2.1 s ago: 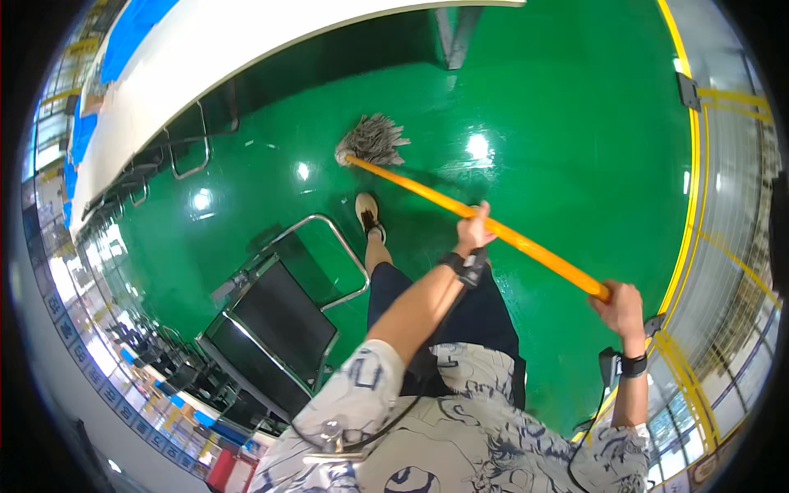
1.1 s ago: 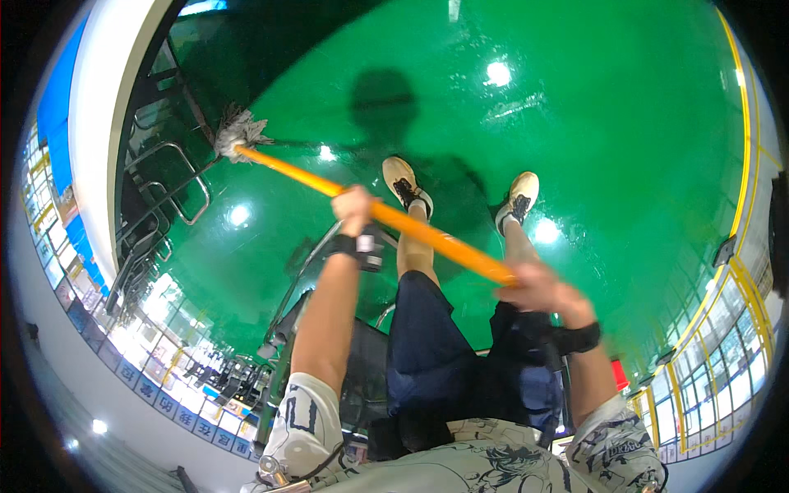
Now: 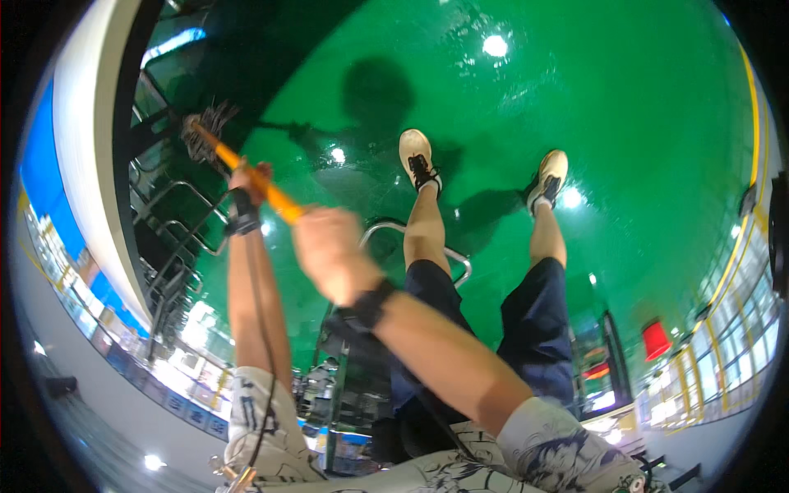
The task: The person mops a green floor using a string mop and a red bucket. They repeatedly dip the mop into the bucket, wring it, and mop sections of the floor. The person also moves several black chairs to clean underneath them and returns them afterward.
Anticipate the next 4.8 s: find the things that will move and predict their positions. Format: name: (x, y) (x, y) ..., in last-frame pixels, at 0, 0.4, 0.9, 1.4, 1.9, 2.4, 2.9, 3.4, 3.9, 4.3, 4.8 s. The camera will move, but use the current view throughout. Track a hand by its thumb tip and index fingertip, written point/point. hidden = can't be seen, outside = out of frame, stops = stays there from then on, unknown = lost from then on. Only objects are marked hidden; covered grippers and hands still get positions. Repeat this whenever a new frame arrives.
string mop with orange handle: (234, 161) (399, 160) (536, 129) (205, 120) (418, 123) (553, 153) (232, 58) (468, 134) (560, 151) outside (365, 41)
left hand: (249, 155)/(257, 159) (435, 162)/(434, 170) (669, 239)/(674, 263) (242, 125)/(247, 124) (455, 139)/(465, 149) (642, 242)/(637, 256) (239, 70)/(247, 76) (485, 151)/(496, 157) (648, 249)/(644, 271) (358, 22)/(363, 31) (346, 53)/(352, 58)
right hand: (320, 229)/(324, 231) (558, 260)/(564, 252) (696, 337)/(703, 332) (272, 182)/(276, 180) (597, 268)/(602, 264) (659, 376)/(668, 375) (326, 139)/(323, 148) (591, 281)/(591, 278) (656, 374)/(662, 367) (514, 149)/(517, 150) (490, 217)/(495, 212)

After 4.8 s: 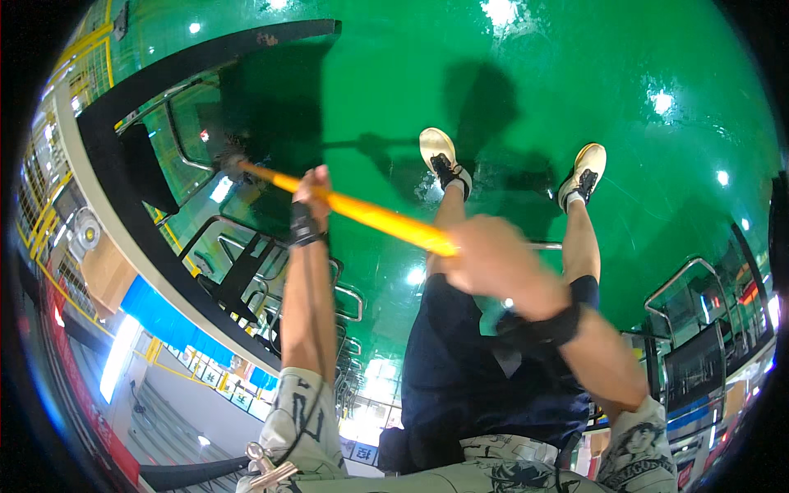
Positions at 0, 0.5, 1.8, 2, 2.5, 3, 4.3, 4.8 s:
string mop with orange handle: (290, 185) (552, 166) (531, 163) (501, 145) (228, 191) (393, 153) (369, 226) (582, 200)
left hand: (313, 172)/(321, 170) (664, 245)/(661, 256) (650, 237)/(648, 241) (615, 200)/(619, 208) (235, 191)/(241, 190) (448, 157)/(452, 163) (410, 225)/(408, 233) (718, 198)/(718, 195)
right hand: (455, 264)/(463, 254) (701, 381)/(712, 380) (705, 344)/(715, 347) (701, 311)/(717, 316) (266, 256)/(279, 254) (622, 274)/(625, 266) (497, 307)/(518, 294) unknown

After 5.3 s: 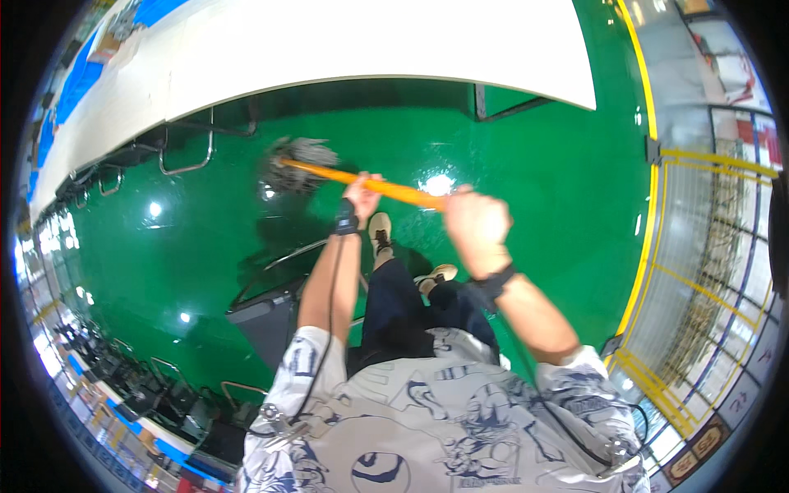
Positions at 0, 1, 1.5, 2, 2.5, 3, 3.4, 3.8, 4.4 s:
string mop with orange handle: (351, 179) (602, 194) (594, 120) (585, 106) (580, 104) (566, 91) (556, 102) stops
black chair with chrome frame: (274, 323) (274, 323) (274, 323) (274, 323) (274, 323) (274, 323) (274, 323) (274, 323) (299, 345)
left hand: (365, 175)/(367, 177) (590, 180)/(590, 181) (459, 191)/(463, 177) (393, 353)/(398, 353) (420, 353)/(426, 349) (414, 370)/(417, 364) (420, 364)/(425, 360) (394, 385)/(401, 381) (355, 452)/(371, 430)
right hand: (448, 196)/(464, 212) (697, 190)/(701, 201) (635, 12)/(642, 27) (628, 0)/(629, 6) (625, 27)/(617, 22) (596, 23)/(591, 18) (620, 58)/(619, 59) (557, 149)/(562, 141) (304, 365)/(293, 333)

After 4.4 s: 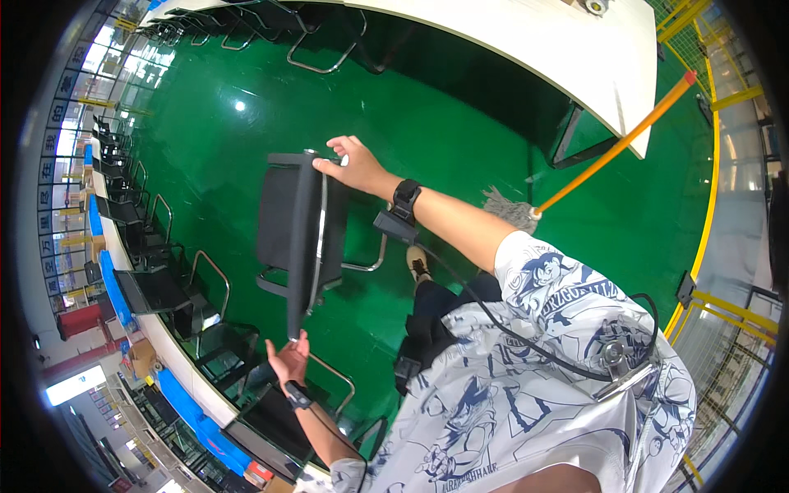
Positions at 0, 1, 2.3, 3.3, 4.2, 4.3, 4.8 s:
string mop with orange handle: (613, 153) (613, 153) (613, 153) (619, 203) (418, 206) (410, 208) (440, 219)
black chair with chrome frame: (300, 228) (369, 176) (438, 67) (513, 35) stops
left hand: (266, 340)/(298, 334) (294, 254)/(311, 265) (369, 7)/(372, 11) (366, 71)/(370, 80) (398, 218)/(383, 211) (381, 220)/(367, 213) (412, 222)/(408, 216)
right hand: (319, 165)/(333, 144) (451, 153)/(449, 164) (530, 39)/(525, 47) (676, 194)/(675, 197) (303, 182)/(295, 190) (285, 181)/(275, 190) (338, 163)/(319, 168)

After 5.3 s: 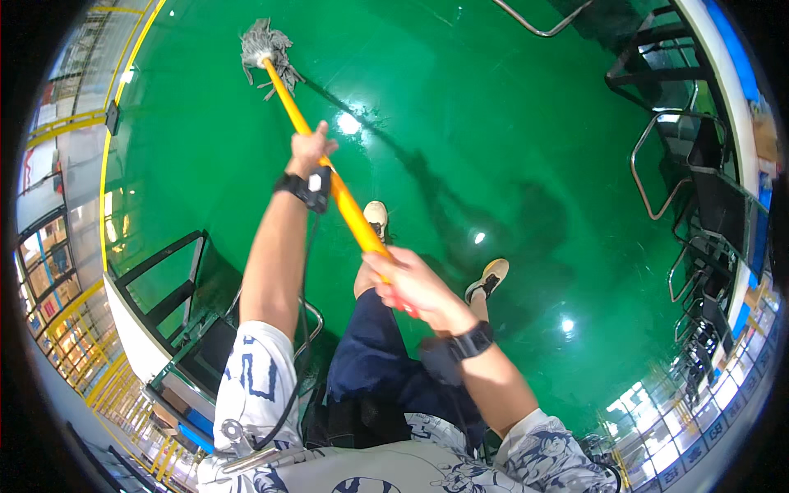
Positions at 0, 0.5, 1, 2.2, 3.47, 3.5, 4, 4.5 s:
string mop with orange handle: (302, 127) (542, 282) (406, 159) (552, 336) (529, 371) (527, 370) (411, 343) (434, 369)
left hand: (325, 123)/(325, 139) (580, 331)/(580, 342) (443, 167)/(452, 168) (591, 367)/(587, 375) (560, 400)/(556, 404) (560, 402)/(555, 407) (455, 337)/(455, 340) (456, 340)/(457, 343)
right hand: (369, 259)/(376, 271) (616, 426)/(619, 434) (529, 329)/(556, 326) (612, 454)/(616, 456) (594, 461)/(594, 459) (592, 463)/(592, 463) (500, 429)/(501, 442) (515, 416)/(518, 418)

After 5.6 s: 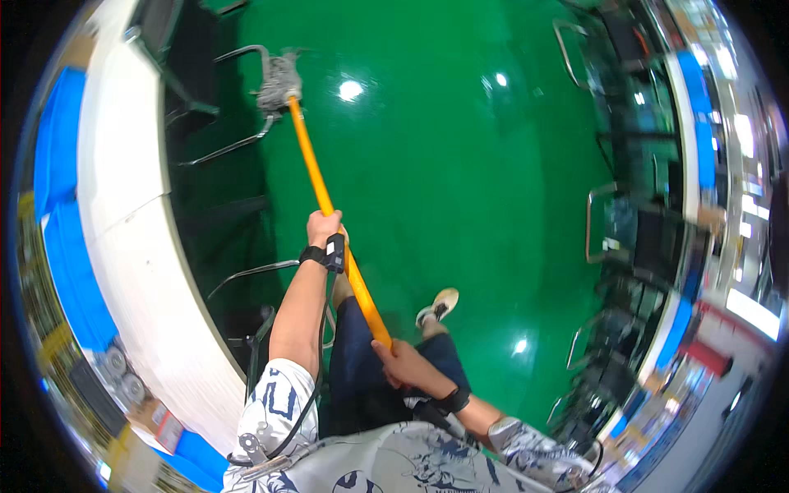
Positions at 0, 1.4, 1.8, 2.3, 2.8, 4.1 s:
string mop with orange handle: (320, 191) (483, 137) (514, 216) (469, 359) (541, 206) (450, 257)
left hand: (337, 211)/(336, 220) (460, 153)/(449, 156) (502, 236)/(491, 234) (504, 447)/(499, 454) (523, 219)/(518, 226) (431, 238)/(432, 243)
right hand: (378, 342)/(390, 365) (484, 244)/(476, 259) (524, 299)/(524, 303) outside (531, 290)/(530, 292) (594, 328)/(607, 345)

